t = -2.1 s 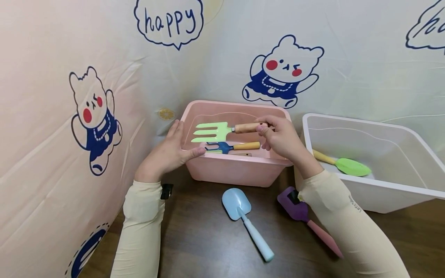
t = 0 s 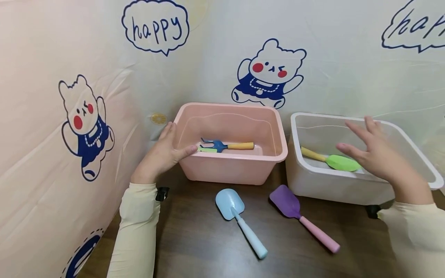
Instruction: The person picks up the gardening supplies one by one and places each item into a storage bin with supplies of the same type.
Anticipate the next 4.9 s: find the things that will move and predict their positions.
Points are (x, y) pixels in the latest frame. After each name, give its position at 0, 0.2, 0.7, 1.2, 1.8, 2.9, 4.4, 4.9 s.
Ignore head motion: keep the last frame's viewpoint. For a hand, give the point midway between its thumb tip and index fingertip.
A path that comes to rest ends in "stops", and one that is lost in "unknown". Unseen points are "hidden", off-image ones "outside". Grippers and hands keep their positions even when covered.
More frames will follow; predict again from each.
light blue trowel: (238, 218) (238, 218) (238, 218) (238, 218) (238, 218) (235, 226) (223, 206) (225, 199)
right hand: (336, 134) (357, 142) unknown

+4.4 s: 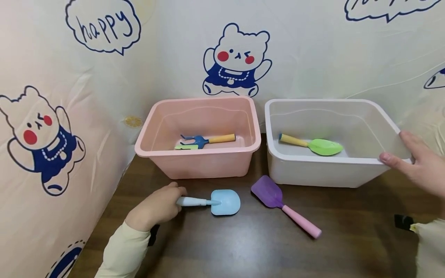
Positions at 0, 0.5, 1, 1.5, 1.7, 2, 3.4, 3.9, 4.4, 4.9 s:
light blue trowel: (205, 202) (205, 196) (202, 195) (217, 184) (222, 175) (230, 150) (294, 124) (301, 107) (318, 101) (320, 100)
left hand: (175, 205) (182, 201) (179, 187) (178, 173) (180, 166) (189, 148) (254, 120) (262, 104) (277, 96) (282, 91)

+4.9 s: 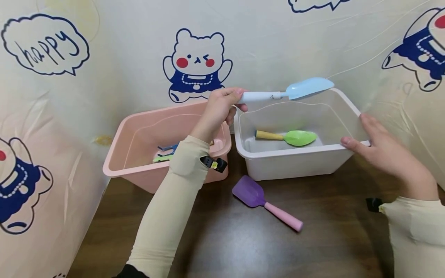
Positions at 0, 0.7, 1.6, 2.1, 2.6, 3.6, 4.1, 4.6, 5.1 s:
light blue trowel: (282, 95) (291, 99) (294, 115) (299, 117) (299, 134) (261, 146) stops
left hand: (240, 92) (253, 92) (262, 107) (268, 111) (275, 109) (297, 207) (292, 243) (292, 230) (289, 218)

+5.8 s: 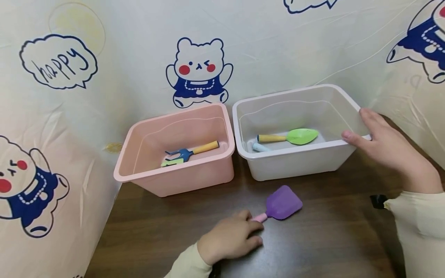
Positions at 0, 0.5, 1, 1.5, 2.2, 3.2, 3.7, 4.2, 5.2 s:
purple shovel with pink handle: (266, 215) (261, 208) (262, 207) (263, 200) (260, 176) (255, 156) (254, 148) (264, 144) (266, 145)
left hand: (258, 237) (226, 208) (229, 204) (230, 193) (221, 177) (212, 158) (216, 152) (225, 145) (227, 146)

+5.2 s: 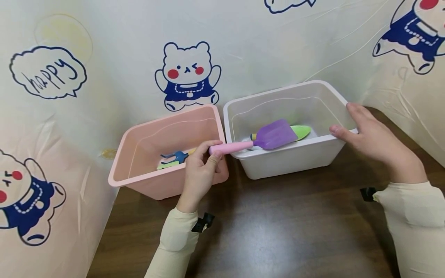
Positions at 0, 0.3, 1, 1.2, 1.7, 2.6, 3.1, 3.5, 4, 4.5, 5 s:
purple shovel with pink handle: (254, 144) (254, 143) (243, 148) (243, 148) (243, 148) (243, 148) (243, 148) (243, 148) (243, 148) (243, 148) hidden
left hand: (216, 147) (216, 147) (226, 143) (225, 145) (227, 151) (231, 158) (231, 163) (216, 162) (182, 163) (175, 168) (179, 167)

